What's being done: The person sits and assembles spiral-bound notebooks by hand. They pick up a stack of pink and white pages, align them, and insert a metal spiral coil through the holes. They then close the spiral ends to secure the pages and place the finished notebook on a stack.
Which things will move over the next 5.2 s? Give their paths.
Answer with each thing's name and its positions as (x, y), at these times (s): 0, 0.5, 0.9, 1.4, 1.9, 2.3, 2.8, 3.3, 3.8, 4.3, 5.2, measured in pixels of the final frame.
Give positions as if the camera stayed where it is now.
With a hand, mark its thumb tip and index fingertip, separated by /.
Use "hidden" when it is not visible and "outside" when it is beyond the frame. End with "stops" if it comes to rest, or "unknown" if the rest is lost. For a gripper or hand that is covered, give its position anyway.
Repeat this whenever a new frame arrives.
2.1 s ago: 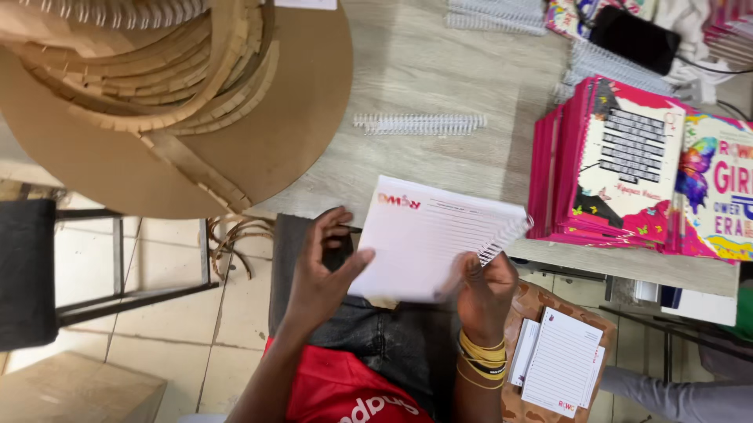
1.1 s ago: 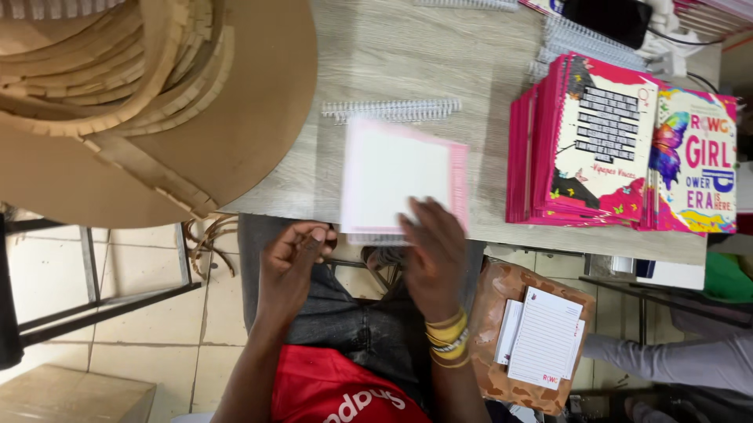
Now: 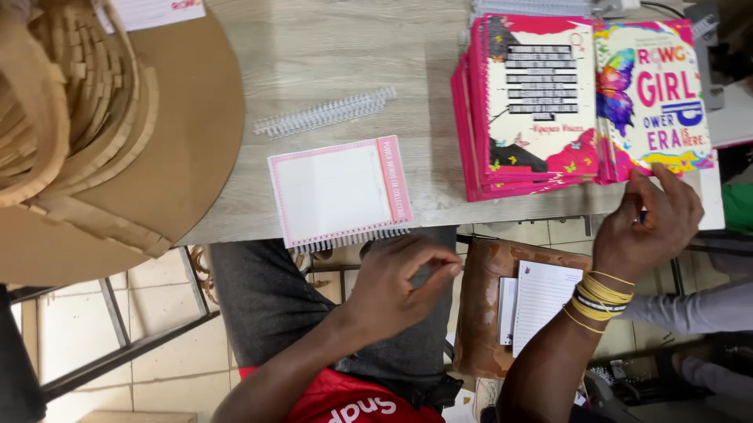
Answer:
butterfly front cover: (653, 98) (653, 98) (655, 100) (655, 101) (655, 120) (686, 104) (648, 150) (543, 215) (581, 87) (387, 109) (402, 169)
pink quote cover: (541, 96) (541, 96) (541, 96) (541, 96) (541, 96) (539, 100) (535, 98) (522, 124) (534, 169) (385, 211) (390, 182)
left hand: (457, 273)/(458, 272) (508, 195)/(532, 172) (512, 195)/(533, 173) (509, 194)/(532, 172) (502, 198)/(531, 172) (501, 195)/(526, 177) (488, 170)/(492, 163) (492, 199)/(506, 194) (485, 254)/(484, 251) (329, 227)/(340, 200) (319, 205)/(323, 194)
right hand: (643, 190)/(635, 180) (635, 190)/(636, 193) (631, 186)/(632, 175) (630, 191)/(629, 179) (635, 205)/(627, 195) (684, 197)/(683, 186) (644, 241)/(644, 223) (599, 241)/(616, 231) (563, 245)/(559, 229) (449, 263)/(456, 283) (400, 204)/(395, 177)

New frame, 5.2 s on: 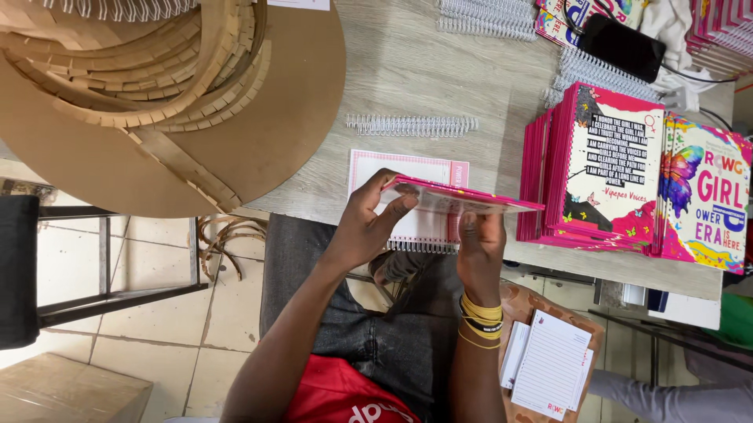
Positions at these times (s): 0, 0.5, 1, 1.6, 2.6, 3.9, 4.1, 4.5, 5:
spiral-bound page stack: (406, 172) (406, 172) (411, 201) (367, 170) (375, 195) (374, 199) (369, 205) (370, 205) (395, 206)
butterfly front cover: (468, 192) (562, 250) (560, 281) (555, 276) hidden hidden hidden hidden hidden
pink quote cover: (461, 200) (528, 251) (537, 283) (536, 279) (479, 241) (466, 239) (456, 241) (454, 241) (487, 177)
left hand: (409, 203)/(414, 194) (349, 218)/(325, 232) (371, 244)/(382, 258) (384, 233)/(385, 223) (402, 260)/(395, 250) (401, 262)/(396, 252) (398, 266)/(394, 257) (403, 264)/(394, 254) (403, 295)/(400, 242)
right hand: (471, 222)/(473, 197) (517, 270)/(542, 251) (524, 298)/(547, 264) (522, 296)/(542, 270) (488, 285)/(493, 265) (482, 274)/(485, 255) (477, 273)/(473, 262) (474, 265)/(465, 262) (459, 274)/(466, 244)

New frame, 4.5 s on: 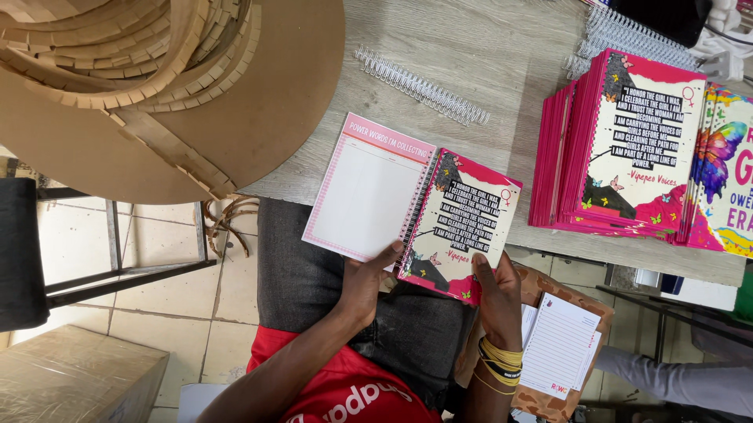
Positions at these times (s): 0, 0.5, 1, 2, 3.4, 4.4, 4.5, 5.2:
spiral-bound page stack: (369, 192) (398, 192) (435, 235) (575, 341) (720, 278) stops
pink quote cover: (460, 227) (498, 160) hidden hidden hidden hidden hidden hidden
punched page stack: (559, 345) (559, 345) (559, 345) (559, 345) (559, 345) (567, 358) (589, 358) (474, 256)
left hand: (407, 251)/(397, 239) (404, 290)/(402, 230) (442, 308)/(441, 282) (420, 257)/(391, 284) (388, 236)/(383, 240) (398, 263)/(393, 270) (414, 276)/(407, 279) (437, 304)/(436, 266)
right hand: (481, 252)/(472, 249) (466, 263)/(474, 229) (468, 277)/(461, 278) (606, 394)/(604, 373) (623, 311)/(619, 305) (596, 340)/(593, 367) (624, 376)/(627, 370) (535, 308)/(537, 275)

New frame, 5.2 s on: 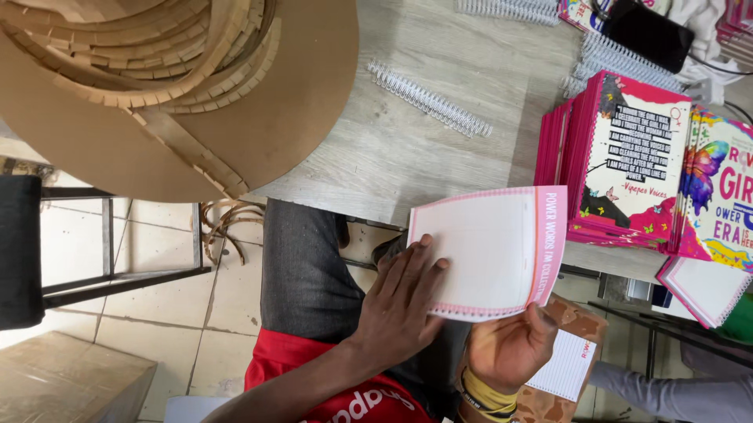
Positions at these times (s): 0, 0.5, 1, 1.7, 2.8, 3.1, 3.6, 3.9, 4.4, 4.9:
punched page stack: (486, 253) (426, 256) (450, 218) (462, 192) (433, 206) (460, 179) (445, 184) (445, 186) (445, 180) (443, 186)
left hand: (443, 304)/(444, 267) (393, 266)/(400, 260) (408, 230)/(412, 207) (418, 200)/(418, 188) (389, 192)/(353, 154) (398, 178)/(401, 170) (418, 187)/(400, 156) (413, 186)/(401, 163) (416, 181)/(407, 166) (397, 189)/(391, 181)
right hand: (536, 311)/(538, 279) (501, 295)/(494, 301) (468, 254)/(473, 223) (478, 217)/(492, 185) (487, 229)/(494, 199) (508, 211)/(519, 189) (474, 207)/(507, 173) (476, 207)/(506, 175) (485, 212)/(493, 195) (480, 214)/(477, 213)

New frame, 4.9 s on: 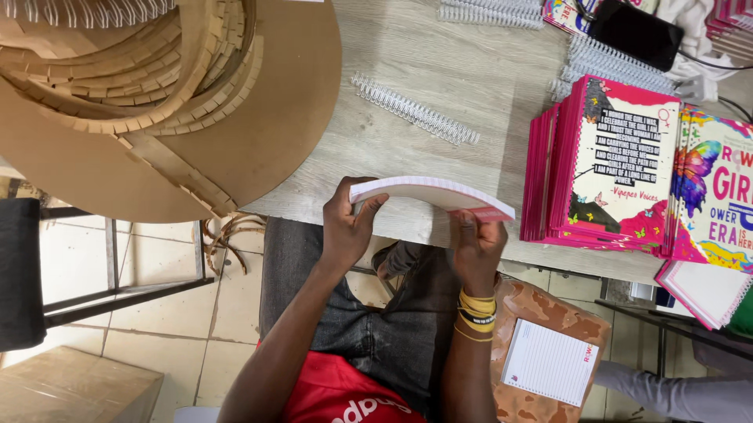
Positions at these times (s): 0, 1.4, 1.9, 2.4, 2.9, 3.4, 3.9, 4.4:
punched page stack: (432, 195) (397, 205) (404, 206) stops
white wire coil: (414, 112) (406, 103) (549, 49) (386, 151) (380, 152) (430, 113) (467, 281) (416, 281)
white wire coil: (416, 106) (406, 97) (548, 34) (407, 95) (399, 79) (437, 42) stops
left hand: (384, 200)/(378, 192) (366, 246)/(370, 236) (364, 248)/(371, 240) (363, 247)/(369, 244) (366, 251)/(371, 244) (364, 250)/(375, 241) (363, 248)/(369, 250) (363, 245)/(369, 247)
right hand: (470, 221)/(467, 221) (423, 130)/(429, 112) (554, 107)/(557, 87) (454, 159)/(445, 148) (434, 107)/(426, 85) (432, 129)/(433, 113) (428, 289)/(420, 281) (376, 291)/(370, 268)

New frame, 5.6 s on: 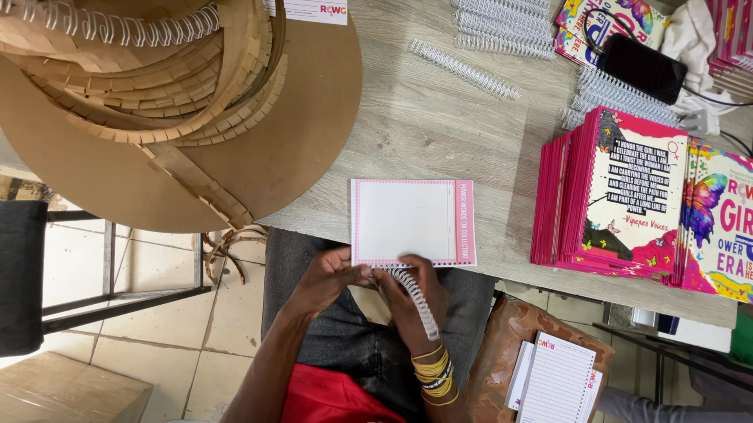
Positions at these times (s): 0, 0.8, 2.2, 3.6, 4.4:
white wire coil: (412, 290) (410, 266) (399, 268) (394, 270) (392, 268)
left hand: (372, 277)/(380, 261) (377, 271)/(380, 265) (362, 261)/(361, 271) (365, 265)/(361, 273) (372, 276)/(359, 276)
right hand: (379, 281)/(403, 267) (408, 278)/(436, 287) (420, 272)/(415, 296) (460, 265)/(436, 291) (452, 266)/(440, 294)

